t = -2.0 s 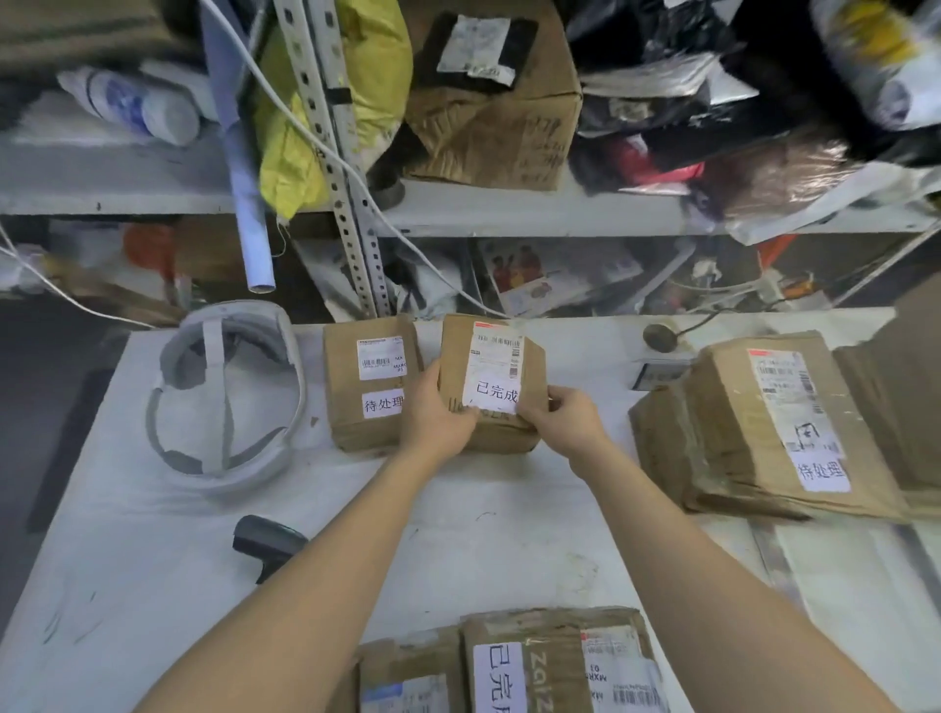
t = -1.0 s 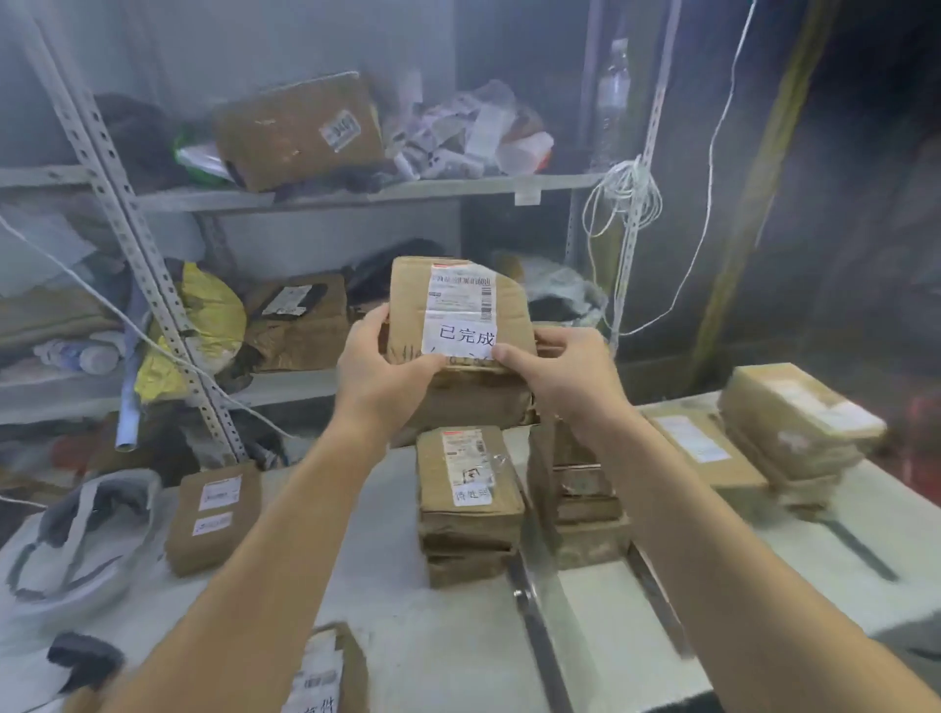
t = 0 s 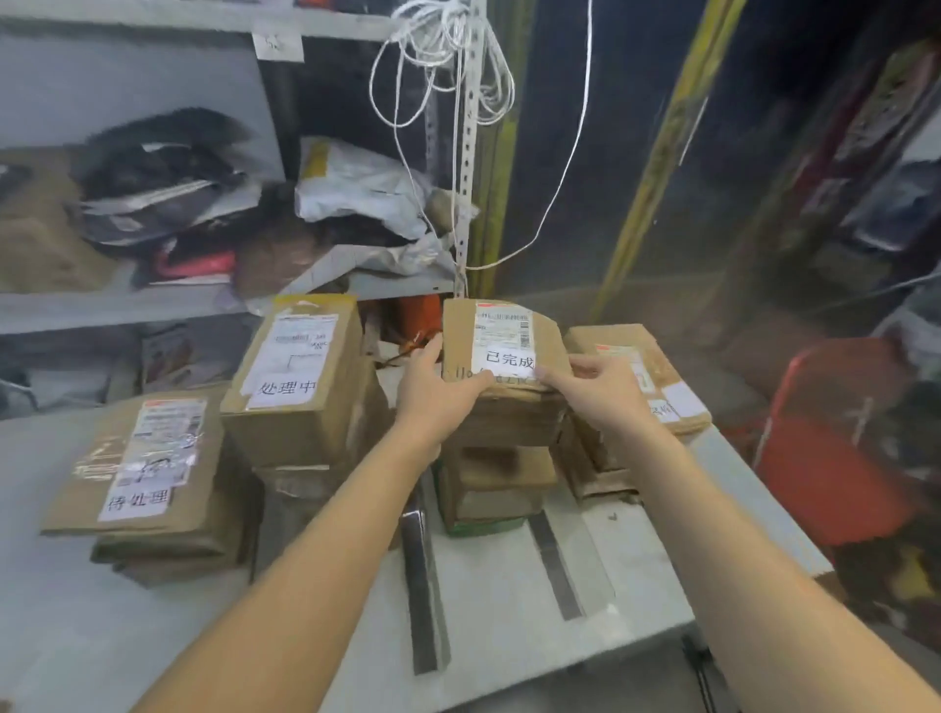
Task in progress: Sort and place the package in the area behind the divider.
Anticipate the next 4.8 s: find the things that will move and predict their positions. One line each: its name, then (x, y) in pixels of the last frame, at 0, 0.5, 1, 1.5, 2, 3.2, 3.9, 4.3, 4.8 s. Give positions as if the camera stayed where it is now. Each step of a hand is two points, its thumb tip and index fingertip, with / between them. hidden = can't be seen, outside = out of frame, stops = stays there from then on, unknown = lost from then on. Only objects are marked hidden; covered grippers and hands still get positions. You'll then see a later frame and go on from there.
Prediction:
large cardboard box labeled 已完成: (504, 365) (497, 382) (498, 387) (462, 413) stops
medium cardboard box with two white labels, 待处理: outside outside outside outside outside outside outside outside (145, 413)
left hand: (495, 372)/(461, 327) (512, 392)/(468, 356) (460, 380)/(404, 323) outside outside outside outside outside (19, 464)/(48, 436)
right hand: (534, 366)/(548, 359) (547, 387)/(547, 386) (522, 361)/(523, 312) (163, 405)/(147, 342) outside outside outside outside (84, 459)/(126, 439)

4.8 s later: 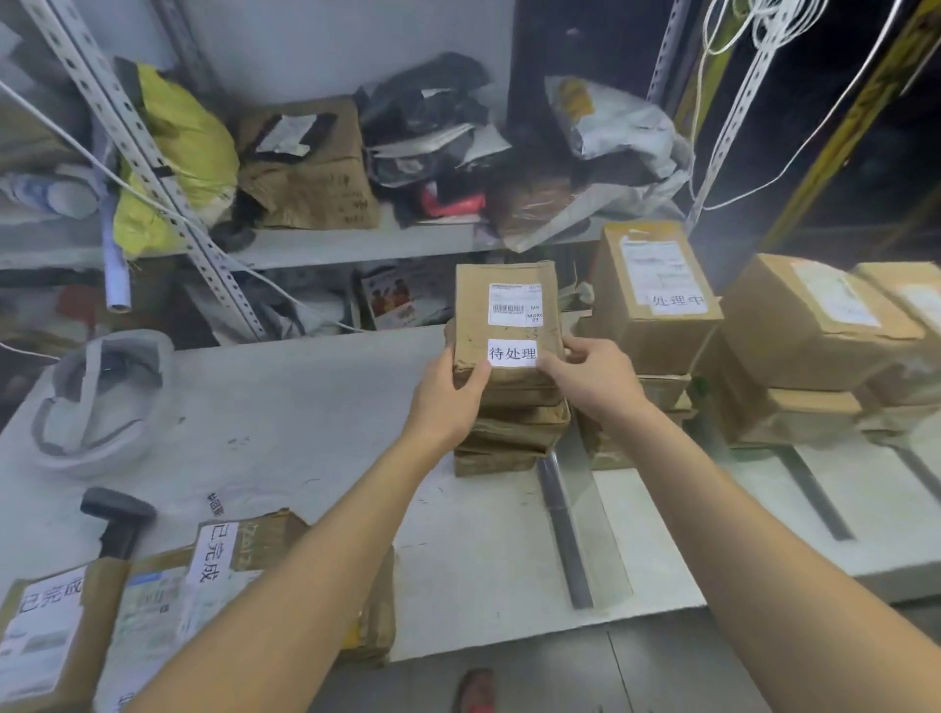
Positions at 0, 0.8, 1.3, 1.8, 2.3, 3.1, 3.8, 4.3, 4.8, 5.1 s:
clear-taped printed box labeled 已完成: (235, 566) (235, 566) (235, 566) (235, 566) (235, 566) (251, 569) (310, 504) (590, 531) (931, 548) (896, 502)
yellow-taped box labeled 异常件: (370, 610) (370, 610) (370, 610) (370, 610) (370, 610) (333, 583) (396, 559) (820, 664) outside outside
left hand: (486, 354)/(473, 336) (442, 414)/(411, 347) (305, 575)/(256, 488) outside/(72, 630) outside/(99, 669) (250, 683)/(157, 630) (300, 661)/(197, 582) outside/(567, 636) outside outside
right hand: (541, 351)/(544, 340) (524, 392)/(540, 337) (478, 536)/(464, 445) (343, 655)/(346, 547) (272, 708)/(317, 589) (280, 663)/(356, 600) (365, 628)/(445, 559) outside/(876, 653) outside outside

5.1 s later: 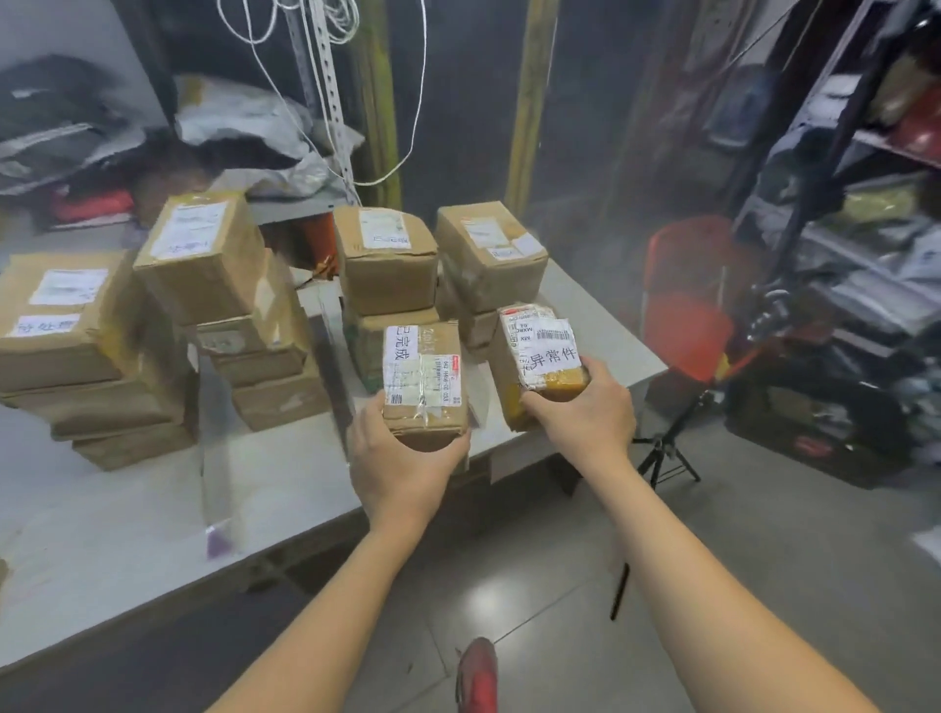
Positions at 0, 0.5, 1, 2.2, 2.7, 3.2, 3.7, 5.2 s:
clear-taped printed box labeled 已完成: (423, 379) (434, 389) (426, 396) (436, 412) stops
yellow-taped box labeled 异常件: (537, 362) (546, 354) (530, 361) (518, 381) stops
left hand: (466, 428)/(388, 389) (481, 407)/(412, 393) (482, 412)/(414, 401) (36, 611)/outside outside outside outside outside
right hand: (524, 387)/(568, 355) (540, 371)/(563, 350) (528, 389)/(542, 367) (231, 470)/(220, 425) outside outside outside outside

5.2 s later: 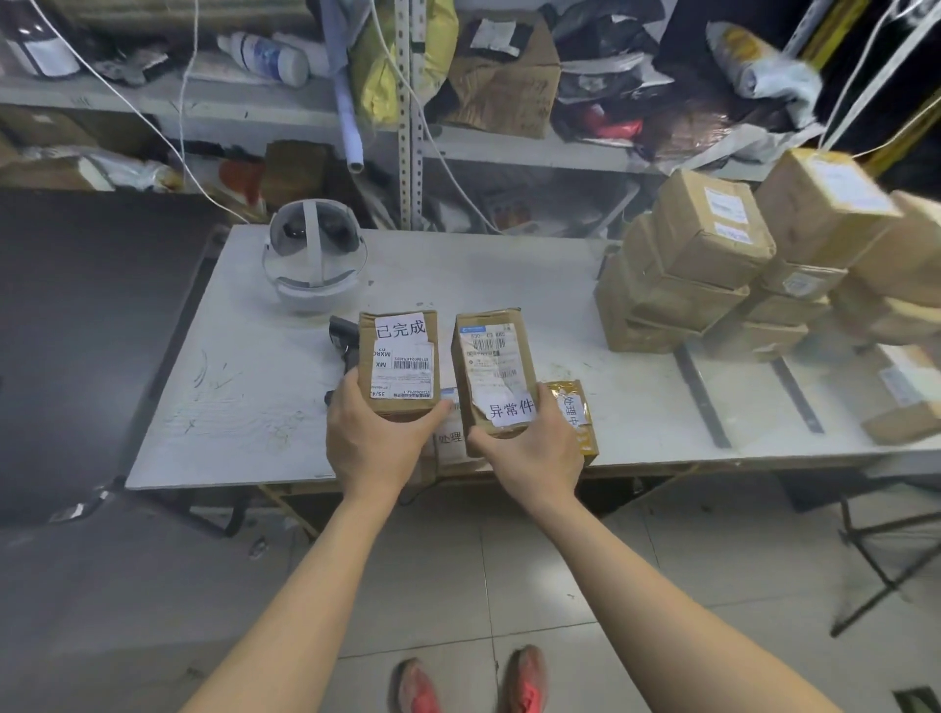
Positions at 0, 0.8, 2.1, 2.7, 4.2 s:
small cardboard box labeled 已完成: (398, 362) (826, 369) outside outside hidden
long cardboard box labeled 异常件: (496, 375) (905, 408) outside outside hidden
left hand: (447, 396)/(375, 369) (917, 439)/(813, 378) outside outside (609, 427)/(564, 374)
right hand: (469, 425)/(530, 382) (935, 473)/outside outside outside (701, 378)/(681, 339)

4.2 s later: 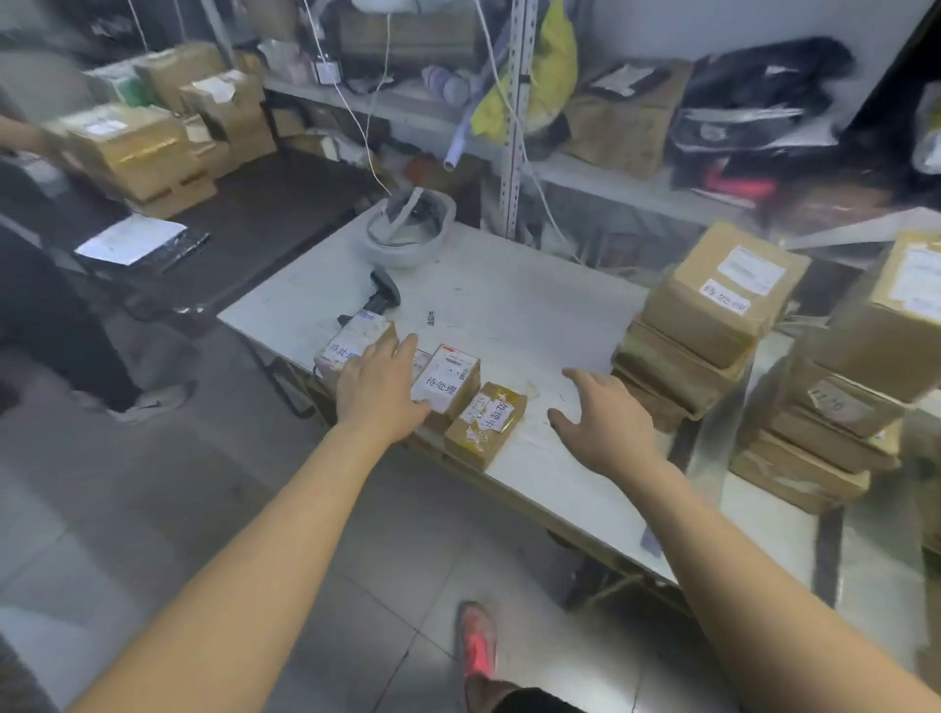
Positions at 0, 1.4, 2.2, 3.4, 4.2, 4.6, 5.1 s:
small box with red-marked label, 待处理: (445, 382) (456, 372) (587, 372) (631, 431) stops
small yellow-taped box labeled 处理中: (487, 423) (492, 409) (672, 443) (790, 530) (779, 542) stops
left hand: (429, 394)/(410, 328) (444, 399)/(425, 364) (581, 423)/(550, 366) (660, 474)/(620, 433) (531, 445)/(516, 385) (401, 404)/(386, 358) (317, 361)/(300, 318)
right hand: (552, 405)/(567, 365) (438, 407)/(492, 421) (604, 471)/(674, 457) (752, 542)/(791, 545) (702, 474)/(713, 426) (546, 413)/(563, 365) (417, 382)/(435, 344)

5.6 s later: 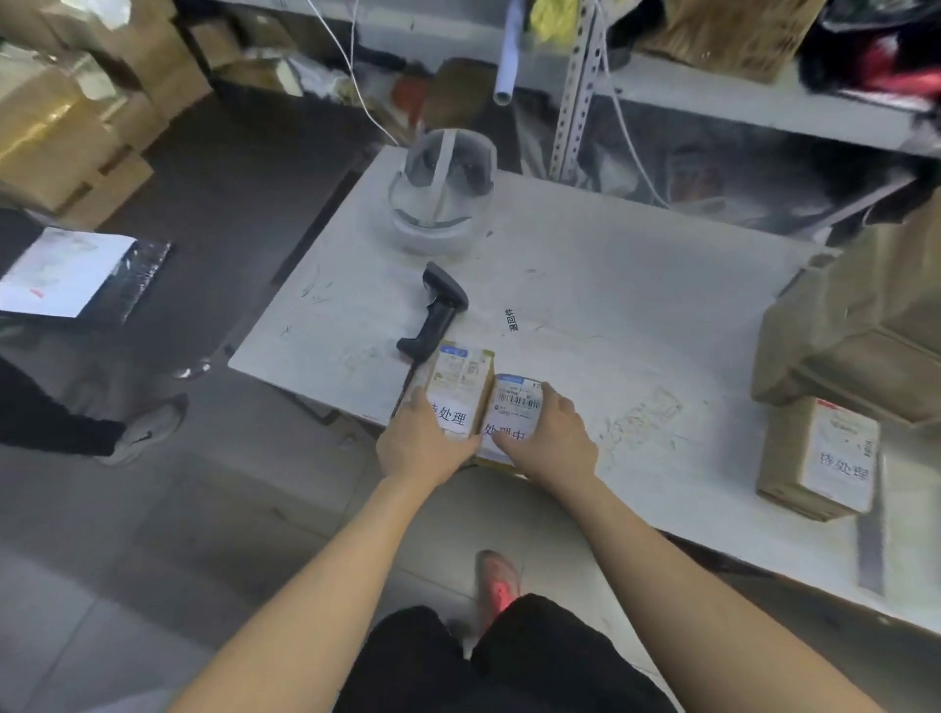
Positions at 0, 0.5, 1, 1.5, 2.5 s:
small box with blue-marked label, 待处理: (457, 390) (450, 384) (502, 384) (698, 471) (876, 437)
small box with blue-marked label, 处理中: (513, 416) (515, 413) (560, 460) (905, 580) outside
left hand: (490, 432)/(429, 384) (445, 422)/(405, 394) (495, 430)/(458, 393) (730, 554)/(664, 499) outside/(888, 461)
right hand: (494, 432)/(537, 390) (465, 433)/(525, 428) (532, 479)/(552, 493) (915, 630)/(935, 635) outside

